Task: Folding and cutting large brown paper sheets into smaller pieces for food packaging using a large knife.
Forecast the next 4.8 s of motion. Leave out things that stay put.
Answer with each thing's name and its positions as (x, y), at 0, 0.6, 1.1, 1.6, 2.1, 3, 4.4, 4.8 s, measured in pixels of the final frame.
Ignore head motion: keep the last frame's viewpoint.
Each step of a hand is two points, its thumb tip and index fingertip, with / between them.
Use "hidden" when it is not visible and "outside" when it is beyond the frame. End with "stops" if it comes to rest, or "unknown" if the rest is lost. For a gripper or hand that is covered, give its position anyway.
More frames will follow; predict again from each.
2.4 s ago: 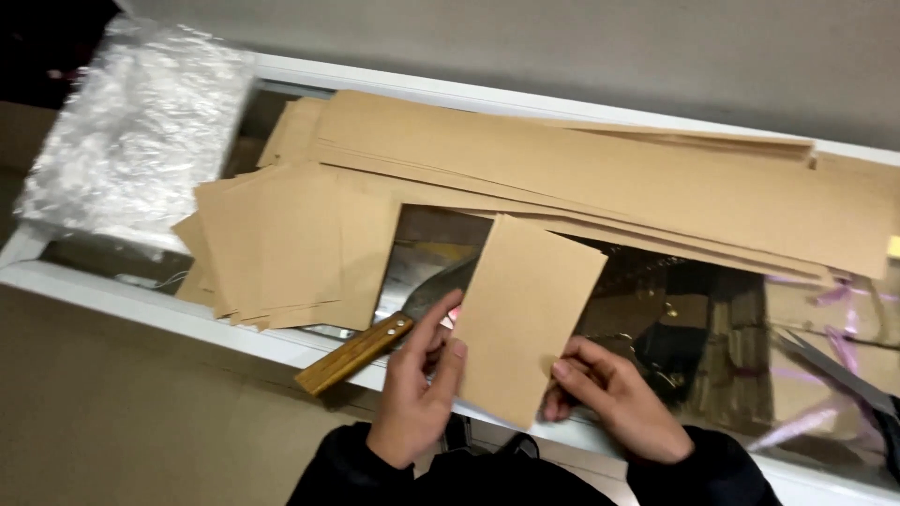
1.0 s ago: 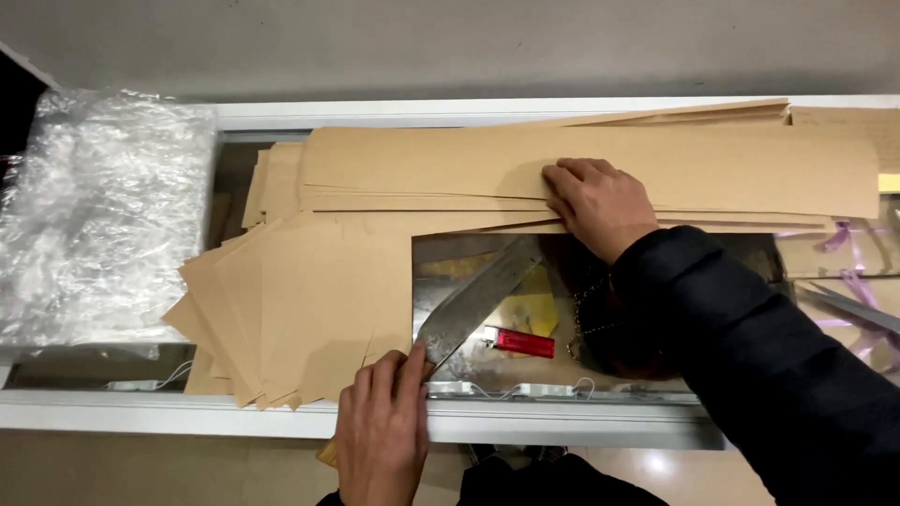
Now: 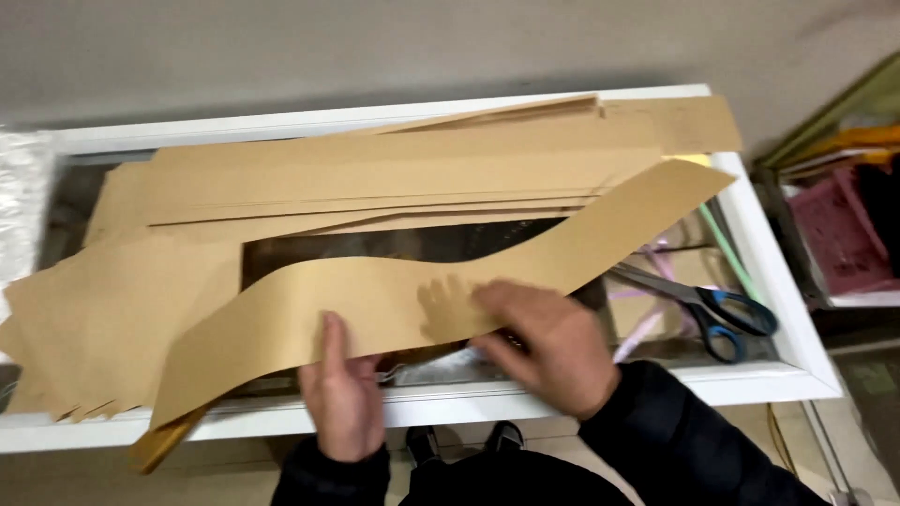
long brown paper strip: (422, 301) (464, 304) (382, 296) (511, 283) (502, 300) (497, 298) (575, 317) (571, 320)
left hand: (330, 316)/(354, 313) (347, 323)/(369, 337) (110, 323)/(107, 338) (471, 313)/(531, 264) (546, 358)/(547, 303) (547, 349)/(552, 306) (440, 347)/(449, 300) (441, 357)/(450, 306)
right hand: (482, 338)/(483, 311) (647, 271)/(713, 235) (695, 265)/(688, 267) (630, 333)/(618, 325) (627, 317)/(624, 322) (625, 323)/(634, 330) (728, 332)/(739, 351) (728, 340)/(733, 352)

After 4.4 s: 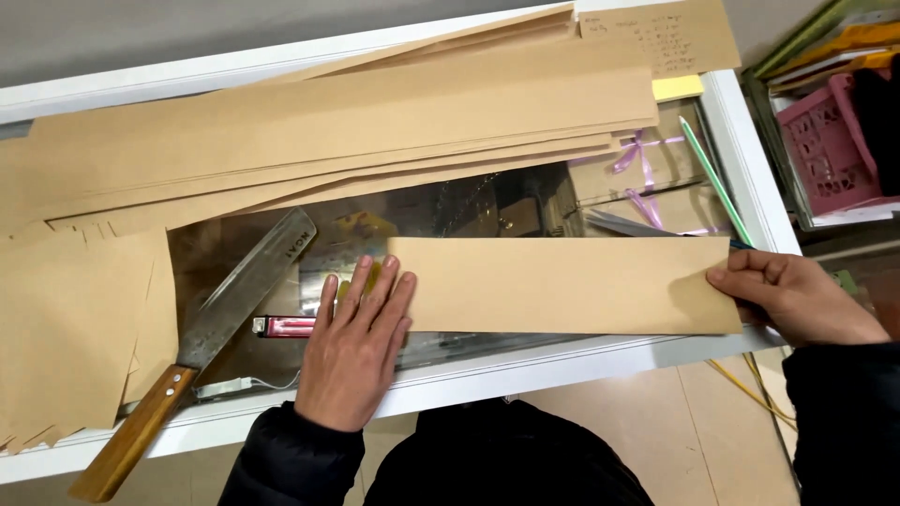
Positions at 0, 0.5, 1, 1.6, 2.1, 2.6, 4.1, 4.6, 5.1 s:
long brown paper strip: (548, 285) (542, 288) (546, 269) (516, 274) (544, 281) stops
red lighter: (290, 326) (290, 326) (290, 326) (290, 326) (290, 326) (286, 313) (372, 231) (370, 304) (361, 316)
right hand: (709, 273)/(719, 292) (708, 279)/(712, 291) (685, 248)/(692, 235) (403, 292)/(400, 285) (397, 320)/(396, 257) (399, 324)/(395, 271) (394, 308)/(398, 289) (405, 307)/(401, 292) (408, 310)/(400, 289)

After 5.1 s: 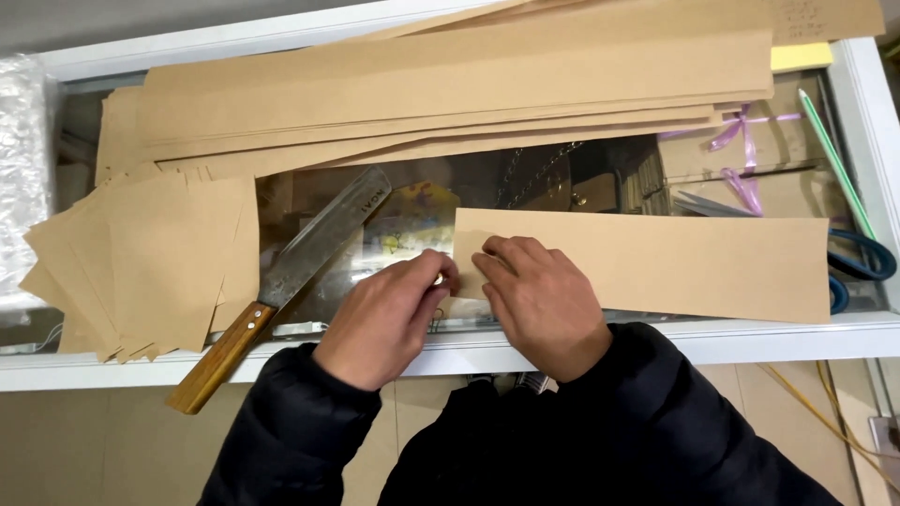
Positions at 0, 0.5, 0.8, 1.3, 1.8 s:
red lighter: (443, 284) (457, 190) (455, 253) (392, 304) (389, 294)
left hand: (442, 296)/(455, 283) (457, 206)/(464, 191) (456, 269)/(457, 260) (405, 313)/(384, 276) (399, 292)/(375, 255)
right hand: (487, 284)/(479, 263) (490, 285)/(477, 261) (485, 289)/(479, 263) (546, 265)/(561, 199) (565, 262)/(589, 214)

